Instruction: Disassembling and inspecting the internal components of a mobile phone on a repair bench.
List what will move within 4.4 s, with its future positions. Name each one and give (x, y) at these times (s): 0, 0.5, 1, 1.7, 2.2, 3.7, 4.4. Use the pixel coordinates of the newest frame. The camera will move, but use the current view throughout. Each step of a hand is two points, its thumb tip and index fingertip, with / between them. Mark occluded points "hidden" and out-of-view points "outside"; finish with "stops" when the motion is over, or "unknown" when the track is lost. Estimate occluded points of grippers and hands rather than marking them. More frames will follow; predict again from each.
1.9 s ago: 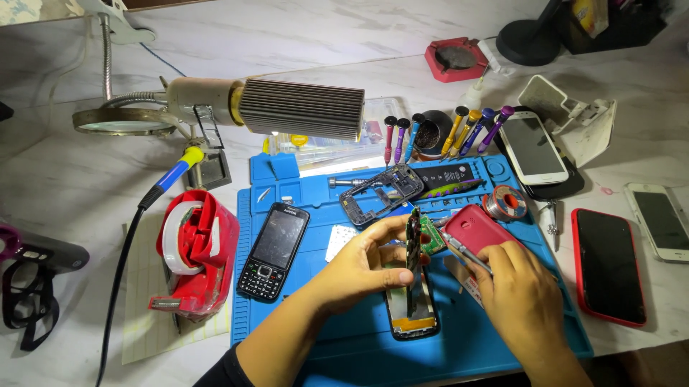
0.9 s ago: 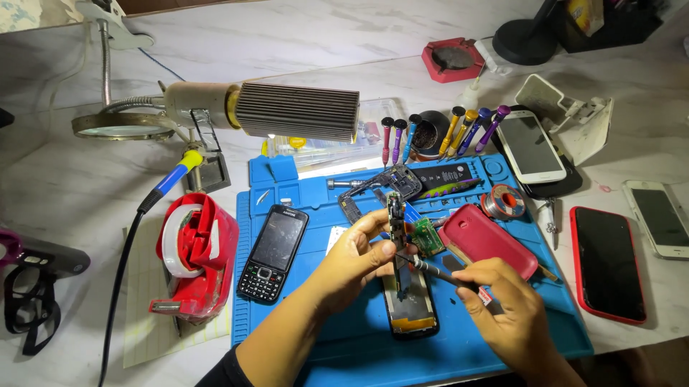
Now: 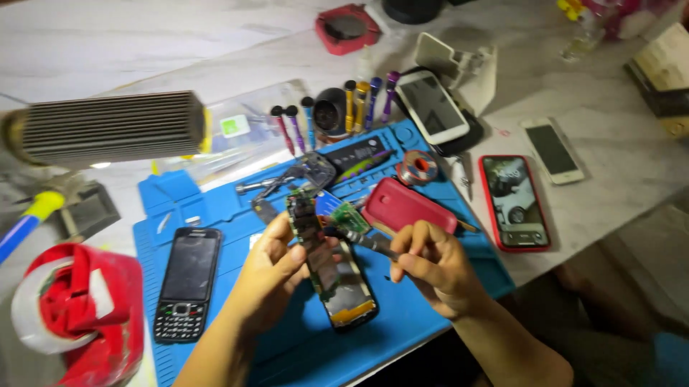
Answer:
green phone motherboard: (312, 243) (319, 243) (331, 257) (330, 266) (323, 266) (329, 276) (333, 275)
silver precision screwdriver: (371, 244) (407, 247) (403, 251) (395, 253) (395, 251) (388, 257) (388, 257)
left hand: (303, 249)/(317, 213) (312, 251)/(328, 215) (313, 262)/(345, 228) (307, 262)/(355, 248) (297, 245)/(353, 251) (311, 261)/(359, 266) (315, 251)/(356, 256)
right hand: (401, 259)/(419, 259) (431, 226)/(428, 221) (414, 258)/(428, 255) (407, 270)/(399, 250) (408, 266)/(403, 245) (395, 272)/(388, 254) (391, 272)/(390, 253)

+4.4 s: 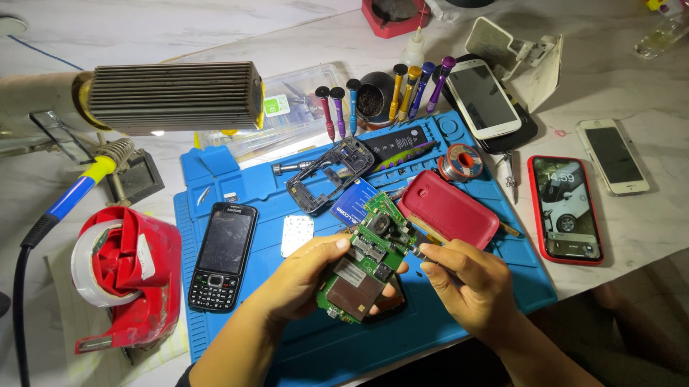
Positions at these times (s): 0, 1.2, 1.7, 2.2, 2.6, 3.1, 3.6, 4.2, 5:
green phone motherboard: (365, 266) (374, 267) (384, 282) (387, 286) (364, 266) (356, 249) (356, 248) (354, 248) (330, 226)
silver precision screwdriver: (423, 253) hidden hidden (427, 250) (421, 215) hidden hidden hidden hidden
left hand: (350, 240)/(389, 248) (364, 246)/(397, 254) (370, 273)/(400, 242) (366, 279)/(402, 253) (342, 267)/(380, 226) (335, 248)/(366, 213) (336, 246)/(364, 211) (335, 246)/(363, 210) (324, 238)/(346, 186)
right hand: (425, 269)/(426, 249) (421, 263)/(404, 234) (419, 265)/(409, 241) (433, 258)/(426, 231) (429, 228)/(414, 193) (402, 177)/(373, 153) (405, 179)/(377, 154) (404, 178)/(377, 153) (382, 206)/(361, 180)

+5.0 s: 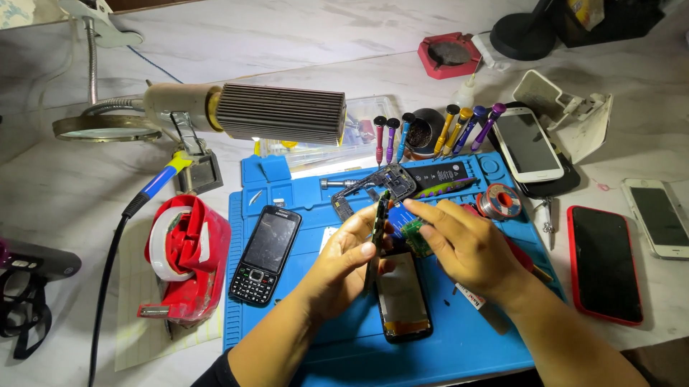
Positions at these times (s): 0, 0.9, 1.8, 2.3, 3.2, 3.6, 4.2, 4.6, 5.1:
green phone motherboard: (377, 239) (413, 269) (426, 280) (423, 286) (412, 293) (402, 264) (384, 231) (385, 232) (398, 242)
silver precision screwdriver: hidden (436, 216) (446, 215) (446, 220) (442, 224) (447, 225) (425, 222) stops
left hand: (373, 247)/(393, 205) (388, 241)/(403, 237) (406, 300)/(435, 277) (410, 306)/(426, 282) (407, 312)/(419, 270) (401, 258)/(397, 244) (371, 226)/(380, 210) (371, 228)/(381, 210) (392, 245)/(397, 223)
right hand: (424, 229)/(409, 202) (428, 223)/(417, 210) (435, 225)/(434, 222) (433, 232)/(435, 223) (429, 247)/(428, 229) (443, 211)/(421, 208) (430, 223)/(412, 200) (428, 227)/(412, 198) (425, 227)/(413, 191)

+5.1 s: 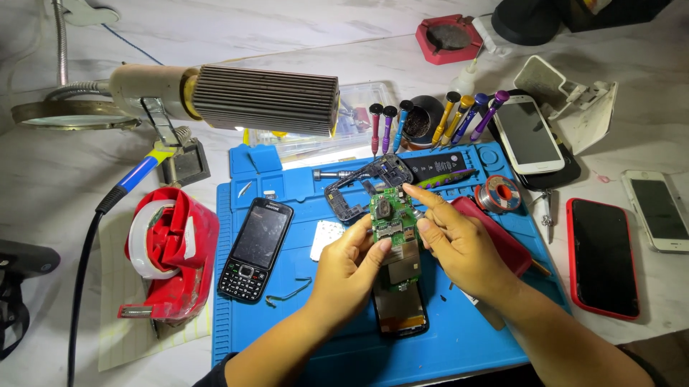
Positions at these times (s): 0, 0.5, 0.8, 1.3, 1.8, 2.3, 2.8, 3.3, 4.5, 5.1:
green phone motherboard: (395, 239) (394, 237) (391, 236) (390, 235) (387, 233) (379, 225) (370, 216) (377, 218) (345, 221) (339, 216)
silver precision screwdriver: (422, 217) (422, 216) (422, 214) (422, 216) (419, 223) (417, 226) (424, 222) (430, 230) (416, 228) hidden
left hand: (389, 242)/(394, 218) (381, 234)/(385, 204) (382, 229)/(387, 203) (378, 233)/(382, 209) (373, 227)/(379, 206) (365, 223)/(370, 202) (358, 209)/(358, 188) (366, 215)/(369, 190) (384, 245)/(360, 180) (381, 245)/(356, 180)
right hand: (424, 223)/(411, 185) (432, 222)/(413, 192) (429, 222)/(412, 193) (424, 223)/(413, 195) (418, 231)/(410, 200) (414, 233)/(411, 214) (420, 227)/(422, 224) (410, 242)/(414, 236) (417, 229)/(400, 207) (425, 229)/(399, 223)

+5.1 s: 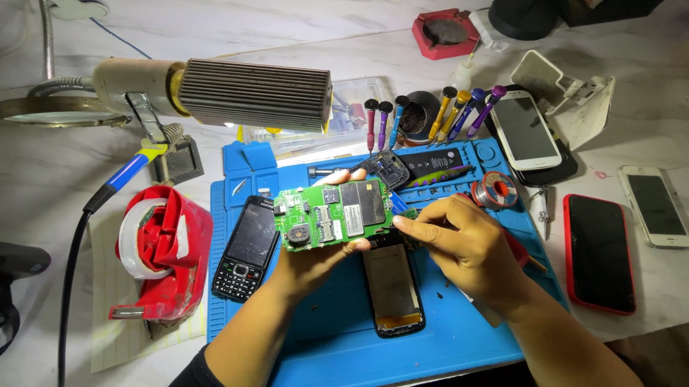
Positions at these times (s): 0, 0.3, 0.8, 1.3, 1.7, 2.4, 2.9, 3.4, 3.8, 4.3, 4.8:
green phone motherboard: (334, 214) (331, 211) (330, 213) (331, 213) (333, 212) (332, 209) (332, 210) (323, 203) (334, 217) (355, 252) (353, 253)
silver precision screwdriver: hidden hidden hidden hidden hidden (434, 258) (433, 266) (432, 274) (431, 280) (449, 300) (450, 305)
left hand: (376, 243)/(350, 176) (380, 229)/(348, 181) (373, 238)/(346, 176) (376, 238)/(348, 178) (376, 237)/(348, 177) (372, 240)/(348, 173) (375, 239)/(350, 178) (365, 231)/(342, 174) (363, 247)/(346, 182) (390, 277)/(366, 213) (396, 281)/(367, 213)
right hand: (420, 226)/(394, 221) (414, 236)/(398, 245) (418, 228)/(398, 223) (419, 227)/(395, 220) (419, 226)/(393, 221) (420, 221)/(405, 210) (415, 229)/(396, 220) (409, 242)/(383, 242) (406, 251)/(400, 233) (416, 244)/(410, 250) (405, 265)/(412, 259)

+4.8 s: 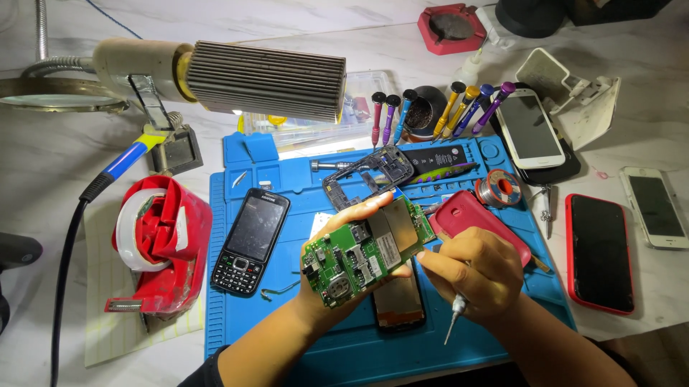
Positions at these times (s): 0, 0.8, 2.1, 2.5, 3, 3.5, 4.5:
green phone motherboard: (362, 250) (363, 257) (365, 257) (370, 260) (350, 222) (340, 207) (340, 221)
silver precision screwdriver: (459, 304) (453, 298) (454, 293) (441, 286) (444, 246) hidden hidden
left hand: (405, 280)/(377, 209) (402, 281)/(375, 215) (397, 271)/(377, 214) (401, 264)/(383, 215) (393, 245)/(362, 185) (386, 228)/(348, 176) (389, 228)/(348, 180)
right hand: (413, 263)/(420, 257) (419, 256)/(421, 253) (419, 249)/(416, 242) (418, 243)/(418, 242) (419, 229)/(433, 205) (428, 218)/(420, 212) (424, 221)/(409, 216)

